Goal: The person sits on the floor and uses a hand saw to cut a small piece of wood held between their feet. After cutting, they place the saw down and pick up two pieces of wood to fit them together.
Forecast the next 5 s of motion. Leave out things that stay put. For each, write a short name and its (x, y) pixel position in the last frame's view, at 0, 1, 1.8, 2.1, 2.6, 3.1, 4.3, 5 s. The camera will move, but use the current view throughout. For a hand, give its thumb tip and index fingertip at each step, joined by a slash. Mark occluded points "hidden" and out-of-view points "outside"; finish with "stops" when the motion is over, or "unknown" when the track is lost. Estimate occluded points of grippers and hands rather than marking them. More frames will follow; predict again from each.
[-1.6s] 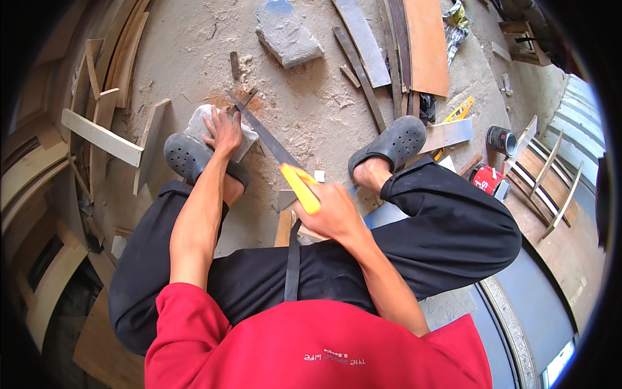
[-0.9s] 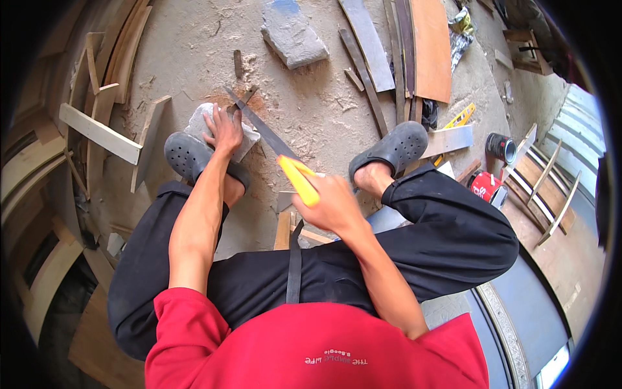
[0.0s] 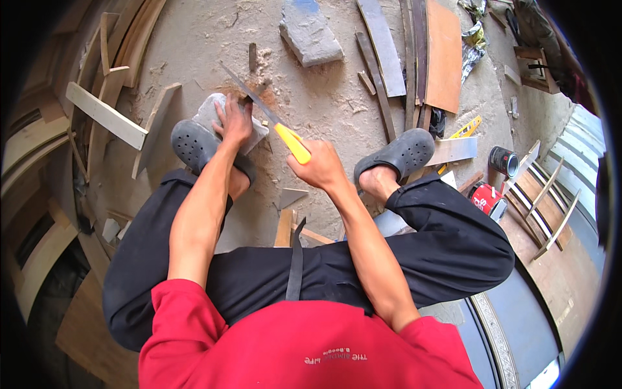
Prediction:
hand saw with yellow handle: (274, 121) (271, 121) (292, 152) (288, 141) (291, 147) (284, 143) (279, 128) (289, 143)
left hand: (249, 107)/(234, 99) (250, 101)/(244, 98) (244, 93)/(247, 110) (241, 93)/(244, 109) stops
right hand: (294, 157)/(295, 149) (289, 155)/(299, 158) (306, 193)/(314, 193) (304, 182)/(311, 182) (308, 189)/(317, 190) (303, 184)/(309, 182) (297, 169)/(305, 168) (304, 178)/(311, 176)

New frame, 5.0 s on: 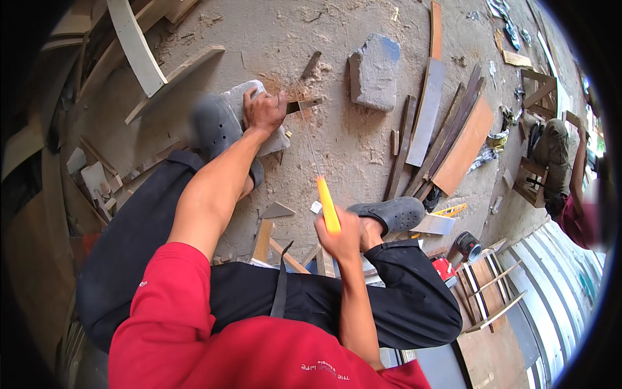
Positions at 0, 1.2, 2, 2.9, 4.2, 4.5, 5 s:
hand saw with yellow handle: (319, 173) (322, 172) (324, 177) (319, 145) (329, 181) (328, 193) (316, 190)
right hand: (319, 212)/(325, 214) (324, 224)/(327, 221) (322, 219)/(324, 218) (323, 197)/(326, 198) (329, 223)/(335, 223) (328, 237)/(333, 234) (315, 234)/(320, 234)

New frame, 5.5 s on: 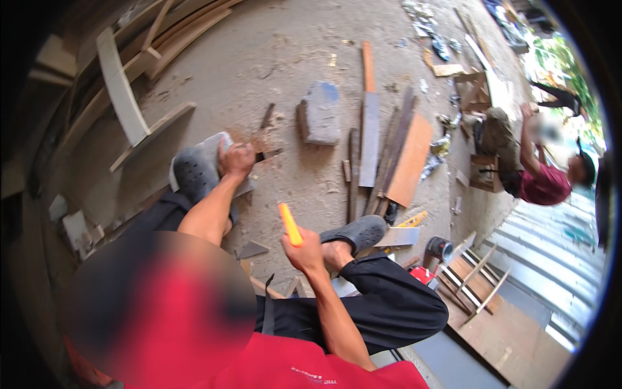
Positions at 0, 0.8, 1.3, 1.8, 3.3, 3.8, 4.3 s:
hand saw with yellow handle: (281, 200) (289, 217) (285, 210) (283, 198) (283, 209) (295, 235) (282, 197)
right hand: (287, 237)/(292, 241) (292, 249)/(295, 250) (288, 247)/(292, 246) (292, 242)/(297, 245) (288, 254)/(289, 244) (294, 261)/(294, 250) (290, 241)/(290, 228)

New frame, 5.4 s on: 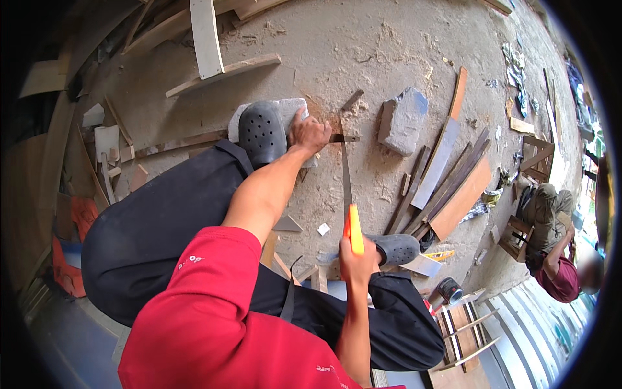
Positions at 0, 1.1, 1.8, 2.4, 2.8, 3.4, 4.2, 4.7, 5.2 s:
hand saw with yellow handle: (350, 194) (352, 228) (350, 245) (374, 230) (371, 215) (404, 187) (339, 172) (323, 168) (329, 168)
dark brown wood strip: (333, 138) (330, 140) (328, 138) (325, 132) (327, 120) (325, 216) (302, 205) (284, 206) (297, 195)
left hand: (328, 127)/(318, 136) (328, 126)/(315, 135) (326, 126)/(312, 133) (327, 141)/(331, 129) (334, 127)/(338, 113) (389, 128)/(412, 96) (262, 134)/(262, 124) (228, 140)/(220, 130) (242, 107)/(245, 108)
right hand: (346, 246)/(348, 251) (346, 258)/(347, 262) (341, 282)/(343, 285) (360, 260)/(361, 262) (349, 245)/(352, 244) (336, 220)/(370, 205) (310, 214)/(323, 209) (298, 214)/(312, 204) (306, 216)/(319, 208)

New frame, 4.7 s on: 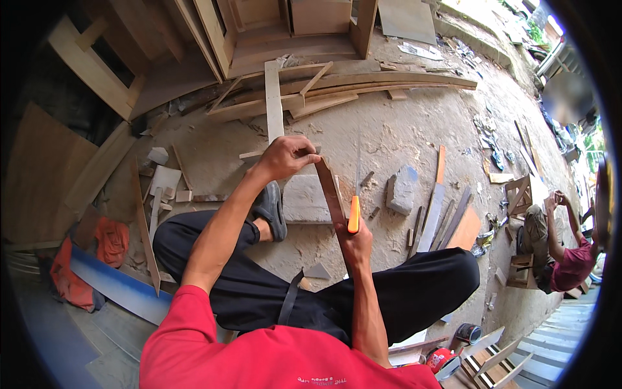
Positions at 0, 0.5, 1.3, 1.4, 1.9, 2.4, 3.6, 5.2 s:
hand saw with yellow handle: (356, 194) (359, 195) (359, 199) (357, 198) (353, 179) (362, 188) (316, 177) (340, 184)
dark brown wood strip: (335, 209) (340, 213) (339, 209) (338, 209) (342, 189) (347, 202) (306, 190) (237, 209)
left hand: (318, 158)/(313, 155) (323, 148)/(320, 153) (324, 164)/(335, 172) (323, 162)/(335, 172) (330, 153)/(321, 151) (346, 180)/(340, 174) (276, 151)/(272, 155) (206, 207)/(215, 209)
right hand: (340, 225)/(348, 221) (345, 227)/(353, 224) (343, 228)/(352, 226) (342, 228)/(351, 227) (349, 207)/(357, 205) (353, 216)/(360, 215) (318, 207)/(324, 204) (337, 206)/(345, 202)

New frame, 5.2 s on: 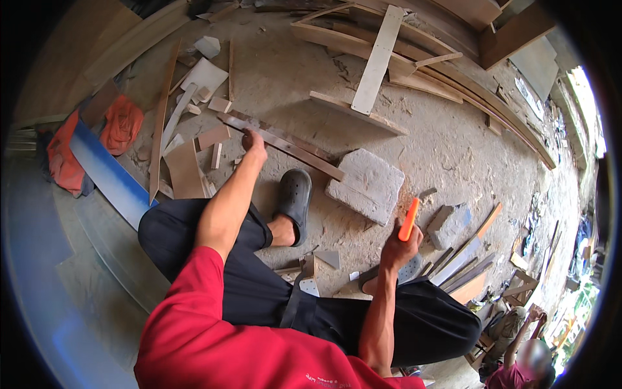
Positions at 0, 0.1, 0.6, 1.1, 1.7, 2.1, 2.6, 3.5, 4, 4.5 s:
hand saw with yellow handle: (414, 202) (421, 206) (413, 197) (407, 203) (406, 204) (405, 202) (395, 210) (396, 195) (386, 200) (404, 202)
dark brown wood strip: (280, 145) (278, 147) (276, 148) (281, 140) (280, 124) (283, 102) (297, 126) (277, 112) (272, 112) (272, 112)
dark brown wood strip: (287, 138) (287, 138) (287, 138) (291, 130) (291, 116) (293, 97) (304, 123) (294, 118) stops
left hand: (245, 128)/(254, 132) (241, 125)/(248, 132) (281, 129)/(270, 138) (289, 123)/(281, 130) (282, 109)/(257, 115) (296, 93)/(269, 86) (308, 119)/(288, 113) (293, 118)/(292, 121) (308, 130)/(296, 141) (297, 160)/(266, 143)
right hand: (397, 223)/(407, 224) (403, 226)/(411, 228) (397, 230)/(404, 228) (394, 236)/(401, 233) (389, 233)/(397, 232) (389, 229)/(396, 226) (381, 237)/(389, 235) (375, 220)/(385, 216) (366, 218)/(375, 219) (377, 229)/(384, 225)

